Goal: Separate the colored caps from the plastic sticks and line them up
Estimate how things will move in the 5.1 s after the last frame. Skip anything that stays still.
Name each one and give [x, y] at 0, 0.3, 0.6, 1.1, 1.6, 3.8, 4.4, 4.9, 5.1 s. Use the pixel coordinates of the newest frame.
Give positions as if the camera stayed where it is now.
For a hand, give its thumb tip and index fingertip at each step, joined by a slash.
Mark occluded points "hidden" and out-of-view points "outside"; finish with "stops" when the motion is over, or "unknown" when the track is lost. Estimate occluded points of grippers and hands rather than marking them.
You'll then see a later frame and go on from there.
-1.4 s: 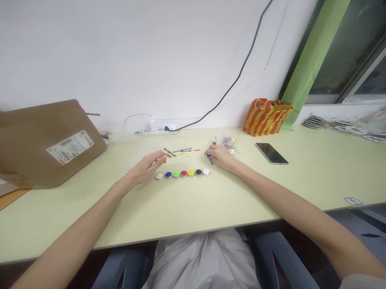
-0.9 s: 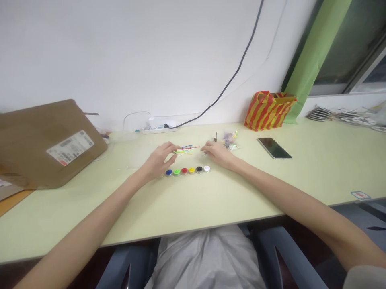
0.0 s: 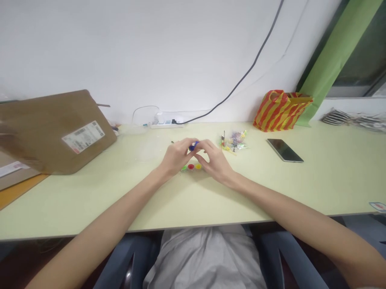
blue cap: [192, 147] [192, 148] [194, 151] [194, 151] [192, 156] [196, 153] [196, 154] [201, 155] [201, 157]
blue plastic stick: [196, 144] [198, 146] [191, 156] [190, 156] [196, 156] [202, 155] [198, 158] [201, 158] [202, 158]
left hand: [197, 148]/[197, 146] [195, 151]/[196, 146] [195, 154]/[197, 150] [194, 155]/[197, 154] [194, 158]/[197, 158] [198, 157]/[197, 153] [200, 160]/[197, 158] [202, 160]/[203, 159] [200, 161]/[203, 160]
right hand: [197, 154]/[194, 151] [202, 150]/[195, 150] [200, 152]/[194, 153] [202, 152]/[196, 152] [198, 157]/[194, 157] [199, 217]/[184, 209] [200, 156]/[198, 156] [204, 156]/[201, 161] [207, 159]/[201, 164]

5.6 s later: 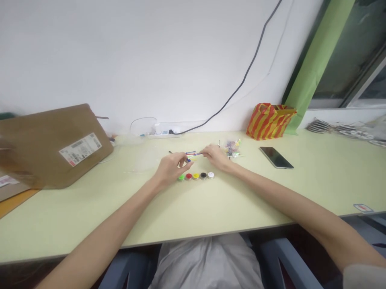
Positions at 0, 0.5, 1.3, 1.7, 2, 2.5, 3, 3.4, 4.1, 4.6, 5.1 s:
blue cap: [188, 161] [189, 160] [219, 157] [221, 172] [218, 173] stops
yellow cap: hidden hidden hidden hidden hidden hidden hidden hidden hidden [204, 158] [201, 174]
yellow plastic stick: hidden hidden hidden hidden hidden hidden hidden hidden hidden [200, 155] [197, 174]
left hand: [192, 163]/[185, 165] [195, 165]/[184, 165] [197, 163]/[198, 153] [194, 163]/[198, 154] [194, 163]/[198, 155] [194, 163]/[198, 157] [193, 163]/[197, 156] [193, 163]/[198, 155] [193, 164]/[199, 160] [202, 165]/[202, 159] [196, 161]/[194, 166]
right hand: [204, 154]/[199, 155] [194, 153]/[194, 156] [219, 157]/[219, 160] [223, 174]/[223, 174] [220, 174]/[220, 174] [218, 175]/[218, 174] [227, 152]/[225, 155] [223, 154]/[223, 154] [236, 143]/[230, 144] [203, 154]/[205, 159] [201, 167]/[197, 165]

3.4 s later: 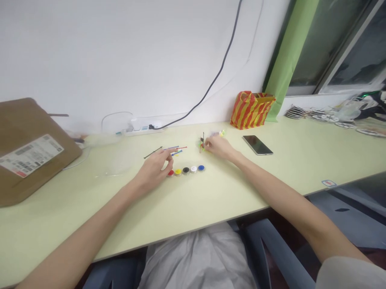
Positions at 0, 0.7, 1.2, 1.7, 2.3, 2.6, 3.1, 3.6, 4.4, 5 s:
yellow cap: hidden hidden [184, 154] [183, 171] [184, 184] [182, 167] [185, 157] [190, 165] [178, 161] [173, 156]
yellow plastic stick: hidden hidden [178, 151] [178, 171] [176, 189] [177, 169] [185, 167] [191, 167] [182, 147] [180, 150]
left hand: [173, 161]/[179, 152] [173, 161]/[180, 157] [182, 162]/[183, 155] [175, 158]/[174, 163] [171, 158]/[171, 161] [171, 161]/[178, 160] [184, 166]/[182, 168] [189, 170]/[189, 172] [176, 164]/[183, 156] [172, 162]/[174, 153]
right hand: [206, 148]/[206, 148] [218, 136]/[213, 137] [181, 150]/[185, 155] [180, 163]/[176, 162] [180, 191]/[178, 189] [180, 171]/[183, 171] [179, 164]/[185, 162] [184, 169]/[189, 165] [184, 150]/[186, 152] [172, 155]/[174, 158]

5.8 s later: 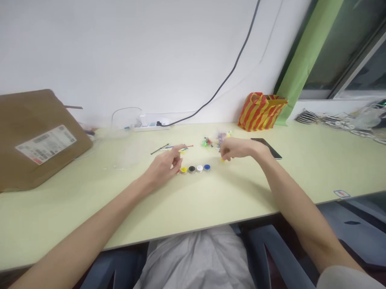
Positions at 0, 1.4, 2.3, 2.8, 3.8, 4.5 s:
yellow cap: [223, 159] [215, 166] stops
green cap: [204, 144] [204, 144] [206, 150] [185, 156] [179, 160] [183, 164]
green plastic stick: hidden hidden [202, 150] [181, 151] [183, 151] [191, 162]
left hand: [181, 160]/[187, 150] [178, 159]/[186, 150] [177, 160]/[185, 151] [187, 161]/[181, 162] [185, 163]/[185, 166] [191, 167]/[185, 170]
right hand: [225, 160]/[226, 162] [211, 146]/[207, 148] [214, 151]/[207, 150] [194, 160]/[191, 160] [186, 159]/[187, 161] [187, 165]/[194, 164]

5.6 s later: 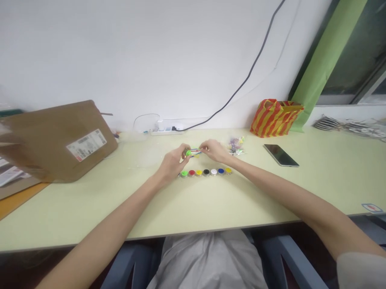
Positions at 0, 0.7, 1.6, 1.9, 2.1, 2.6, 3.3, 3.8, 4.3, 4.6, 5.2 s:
green cap: [188, 153] [198, 160] [237, 168] stops
green plastic stick: [197, 150] hidden [186, 154] stops
red cap: [221, 146] [221, 146] [221, 146] [221, 146] [221, 146] [221, 146] [220, 144] [200, 157] [205, 155] [204, 158] [199, 163]
red plastic stick: hidden hidden hidden hidden hidden hidden hidden [203, 157] [208, 153] [206, 152] [214, 169]
left hand: [189, 156]/[191, 151] [205, 166]/[199, 161] [195, 160]/[200, 150] [195, 161]/[201, 151] [196, 161]/[202, 152] [194, 163]/[203, 152] [194, 164]/[203, 154] [202, 161]/[200, 156] [201, 161]/[203, 153] [203, 162]/[204, 153] [199, 166]/[201, 167]
right hand: [202, 151]/[200, 152] [199, 162]/[199, 162] [238, 169]/[238, 168] [238, 169]/[237, 168] [237, 170]/[238, 168] [237, 169]/[236, 166] [220, 146]/[219, 147] [198, 156]/[201, 158] [206, 155]/[208, 154] [205, 158]/[206, 158] [209, 168]/[210, 166]

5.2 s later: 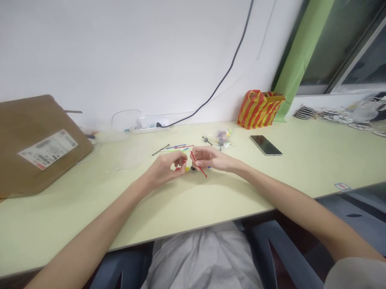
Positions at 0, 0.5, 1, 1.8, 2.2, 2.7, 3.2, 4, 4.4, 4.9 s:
blue cap: [209, 165] [209, 165] [209, 165] [209, 165] [209, 165] [209, 165] [204, 168] [196, 170] stops
red cap: [183, 161] [153, 139] [172, 154] [228, 158] [231, 162] hidden hidden hidden hidden hidden
red plastic stick: [199, 166] [197, 142] [194, 145] [189, 152] stops
white cap: [201, 167] [201, 167] [201, 167] [201, 167] [201, 167] [201, 167] [198, 167] [190, 169] stops
black cap: [194, 168] [194, 168] [194, 168] [194, 168] [194, 168] [194, 168] [190, 170] [181, 171] stops
left hand: [185, 164]/[187, 164] [157, 141]/[157, 137] [182, 158]/[174, 163] [189, 168]/[193, 162] [186, 173]/[195, 161] [188, 180]/[199, 166] [183, 183]/[195, 167] [174, 184]/[186, 168] [190, 173]/[191, 166] [191, 171]/[190, 171]
right hand: [193, 165]/[195, 163] [202, 144]/[196, 145] [175, 151]/[177, 153] [229, 160]/[231, 159] [224, 170]/[215, 155] [218, 172]/[205, 164] [214, 172]/[200, 165] [207, 174]/[193, 167] stops

